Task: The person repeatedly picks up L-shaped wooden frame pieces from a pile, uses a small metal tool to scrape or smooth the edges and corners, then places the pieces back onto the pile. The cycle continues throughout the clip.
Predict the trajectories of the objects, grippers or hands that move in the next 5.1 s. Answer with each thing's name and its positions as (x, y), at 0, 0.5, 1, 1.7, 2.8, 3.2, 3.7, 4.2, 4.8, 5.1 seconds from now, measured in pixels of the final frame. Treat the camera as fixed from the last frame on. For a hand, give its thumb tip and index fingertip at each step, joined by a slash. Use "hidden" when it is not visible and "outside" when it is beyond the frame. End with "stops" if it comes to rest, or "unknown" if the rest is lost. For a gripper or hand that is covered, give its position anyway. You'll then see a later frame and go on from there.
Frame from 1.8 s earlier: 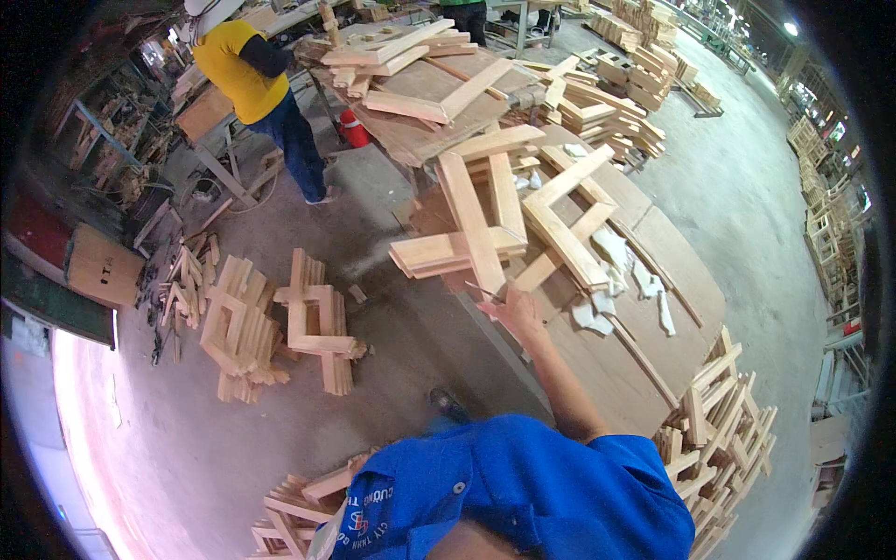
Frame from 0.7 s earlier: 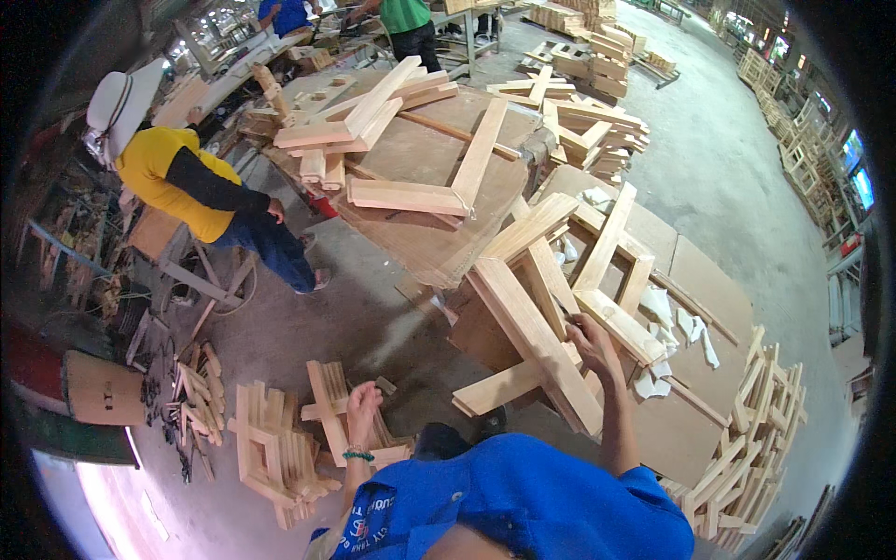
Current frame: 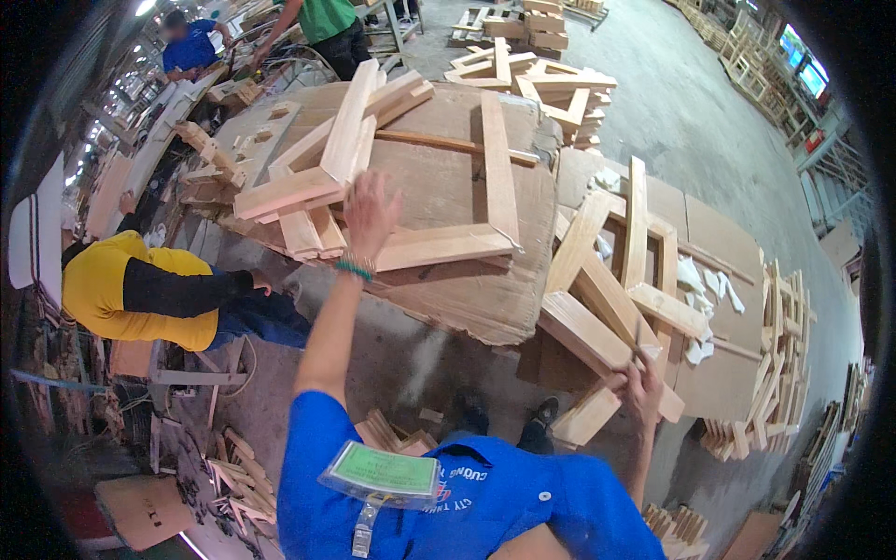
small metal scraper: (637, 340) (650, 389) (641, 318) (564, 408) (585, 357) (639, 360) (611, 359) (581, 357) (572, 371) (568, 377)
L-shaped wooden frame piece: (344, 140) (344, 133) (254, 121) (469, 373) (501, 348) (414, 424) (416, 479) (421, 498) (362, 513) (362, 521)
left hand: (401, 193)/(387, 173) (353, 142)/(332, 131) (269, 73)/(268, 75) (423, 349)/(462, 275) (462, 348)/(464, 333) (380, 418)/(359, 389) (443, 468)/(411, 461) (446, 492)/(420, 481) (355, 505)/(362, 497) (353, 512)/(359, 502)
right hand: (632, 363)/(635, 346) (643, 411)/(644, 401) (644, 342)/(640, 331) (609, 417)/(600, 412) (614, 382)/(610, 370) (656, 381)/(649, 364) (598, 360)/(588, 343) (597, 374)/(592, 357) (588, 385)/(581, 372) (582, 389)/(575, 377)

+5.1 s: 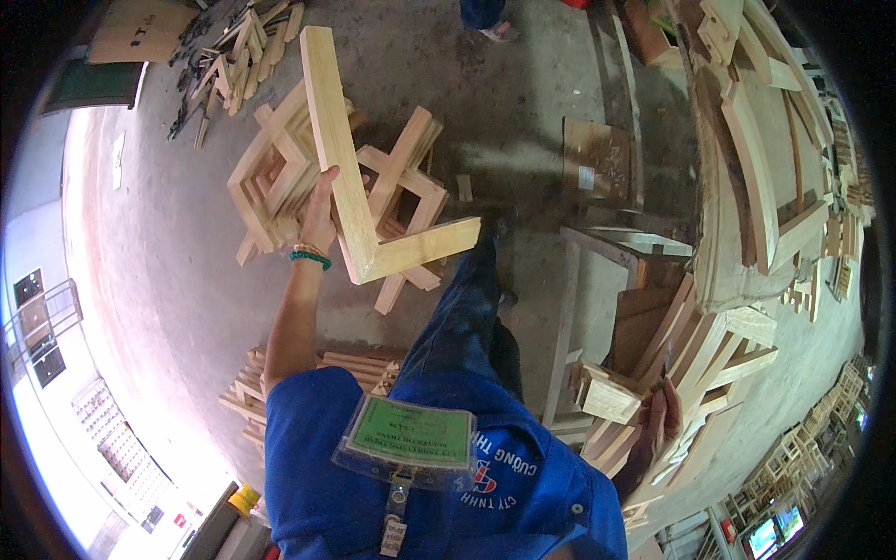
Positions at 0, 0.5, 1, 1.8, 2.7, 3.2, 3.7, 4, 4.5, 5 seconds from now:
small metal scraper: (665, 372) (656, 369) (634, 353) (593, 328) (599, 333) (635, 372) (658, 429) (653, 421) (674, 396) (766, 441)
L-shaped wooden frame piece: (347, 189) (385, 176) (377, 226) (422, 208) (429, 201) (429, 201) hidden hidden hidden hidden
L-shaped wooden frame piece: hidden hidden hidden hidden hidden (861, 270) (861, 270) (861, 270) (852, 213) hidden
left hand: (339, 168)/(352, 167) (374, 186)/(367, 184) (344, 246)/(350, 240) (408, 234)/(420, 238) (407, 245)/(390, 216) (541, 197)/(536, 199) (852, 267)/(856, 263) (827, 169)/(820, 151) (803, 175)/(805, 155) unknown
right hand: (660, 395)/(664, 380) (651, 398)/(654, 384) (634, 386)/(635, 371) (599, 348)/(599, 337) (607, 354)/(608, 341) (627, 405)/(632, 392) (644, 445)/(651, 435) (635, 438)/(640, 428) (661, 411)/(671, 402) (746, 463)/(760, 451)

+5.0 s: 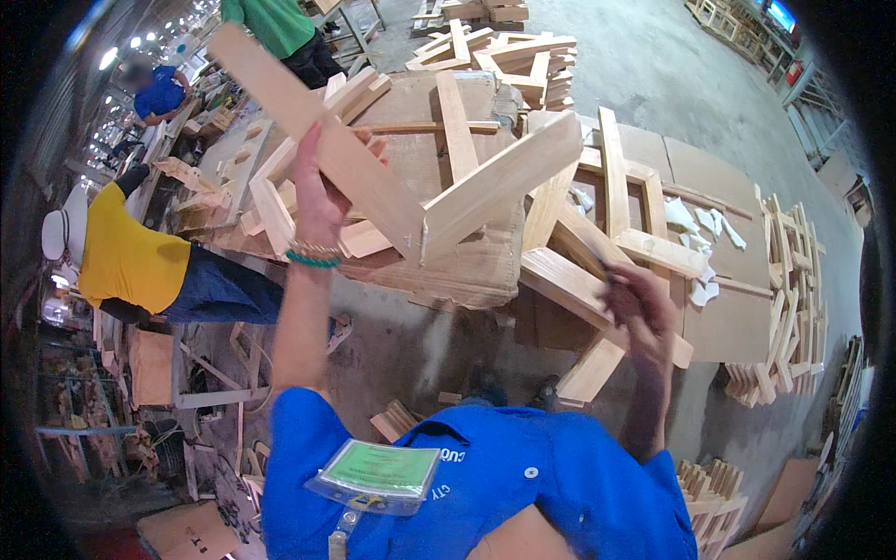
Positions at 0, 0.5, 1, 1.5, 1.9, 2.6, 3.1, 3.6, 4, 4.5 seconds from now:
small metal scraper: (598, 260) (511, 299) (506, 323) (512, 356) (505, 309) (605, 246) (554, 216) (531, 237) (527, 265) (561, 246)
L-shaped wooden frame piece: (350, 165) (426, 328) (423, 335) (431, 309) (432, 321) (507, 219) (451, 244) (439, 263) (441, 270) (439, 272)
left hand: (312, 123)/(352, 123) (322, 212)/(365, 196) (326, 222)/(361, 208) (332, 218)/(364, 203) (332, 222)/(367, 202) (357, 215)/(373, 192) (380, 242)/(395, 240) (383, 258)/(402, 257) (388, 263)/(405, 263) (391, 270)/(407, 269)
right hand: (618, 289)/(611, 264) (559, 316)/(543, 298) (555, 335)/(536, 321) (557, 365)/(536, 352) (553, 322)/(531, 305) (627, 285)/(624, 253) (574, 234)/(568, 217) (558, 250)/(548, 236) (552, 276)/(544, 265) (587, 268)/(578, 250)

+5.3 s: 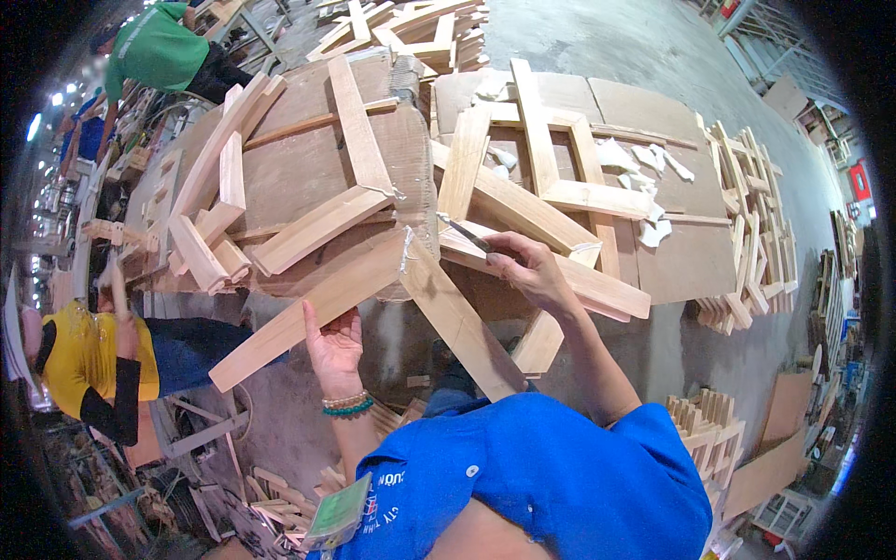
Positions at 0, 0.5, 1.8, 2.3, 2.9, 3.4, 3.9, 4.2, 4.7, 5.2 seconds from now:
small metal scraper: (468, 235) (423, 211) (379, 184) (396, 182) (377, 174) (389, 181) (401, 183) (422, 184) (409, 191) (379, 352)
L-shaped wooden frame piece: (333, 294) (324, 305) (306, 340) (306, 334) (306, 334) (301, 339) (302, 338) (301, 338) (278, 388) (365, 508)
left hand: (303, 303)/(322, 296) (295, 312)/(317, 305) (281, 350)/(296, 342) (283, 344)/(298, 329) (282, 345)/(296, 336) (278, 349)/(294, 342) (278, 351)/(294, 339) (277, 348)/(295, 336) (258, 419)/(270, 399) (361, 531)/(361, 513)
right hand: (493, 257)/(482, 244) (453, 216)/(443, 207) (403, 167)/(389, 170) (419, 167)/(404, 170) (396, 159)/(385, 164) (410, 161)/(396, 167) (419, 166)/(407, 170) (442, 167)/(429, 169) (442, 198)/(421, 193) (389, 352)/(385, 353)

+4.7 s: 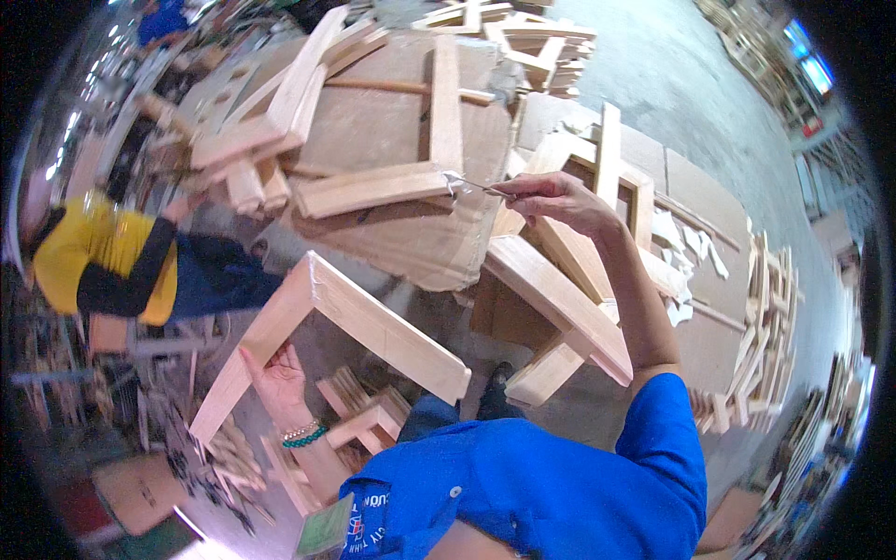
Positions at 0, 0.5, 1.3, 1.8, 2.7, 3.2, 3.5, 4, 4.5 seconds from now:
small metal scraper: (483, 188) (379, 331) (428, 265) (437, 275) (443, 286) (412, 301) (344, 305) (337, 390) (356, 460)
L-shaped wooden frame piece: (270, 330) (309, 477) (332, 427) (349, 438) (353, 446) (339, 434) (308, 456) (308, 505) (297, 485)
left hand: (239, 353)/(258, 338) (297, 498)/(302, 480) (318, 435)/(320, 420) (329, 432)/(334, 424) (333, 437)/(340, 432) (331, 458)/(333, 444) (301, 480)/(304, 460) (277, 521)/(273, 503) (243, 512)/(241, 478)
right hand: (513, 206)/(493, 194) (389, 335)/(385, 334) (427, 266)/(425, 263) (435, 284)/(434, 273) (441, 302)/(442, 290) (414, 310)/(413, 306) (352, 313)/(349, 304) (359, 386)/(340, 381) (407, 436)/(375, 442)

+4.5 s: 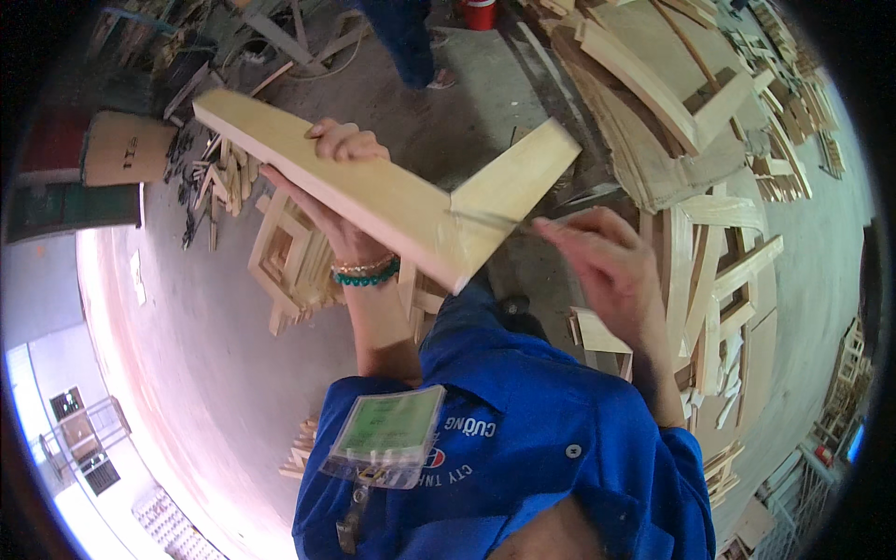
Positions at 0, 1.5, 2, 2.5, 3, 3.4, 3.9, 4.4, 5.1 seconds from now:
small metal scraper: (493, 220) (614, 221) (590, 219) (586, 212) (563, 256) (657, 332) (703, 454) (709, 451) (710, 448)
L-shaped wooden frame piece: (361, 193) (304, 189) (402, 265) (411, 264) (520, 259) (631, 241) (733, 421) (723, 424) (720, 418)
left hand: (262, 167)/(311, 130) (262, 167)/(266, 162) (402, 285)/(387, 252) (415, 282)/(405, 246) (441, 286)/(465, 237) (624, 302)/(677, 300) (603, 244)/(634, 223) (569, 248)/(591, 217) (580, 237)/(597, 207)
right hand: (574, 249)/(551, 221) (642, 265)/(634, 238) (616, 249)/(608, 225) (612, 243)/(604, 221) (593, 277)/(596, 252) (652, 359)/(658, 338) (694, 463)/(691, 460) (706, 451)/(700, 452) (702, 449)/(700, 445)

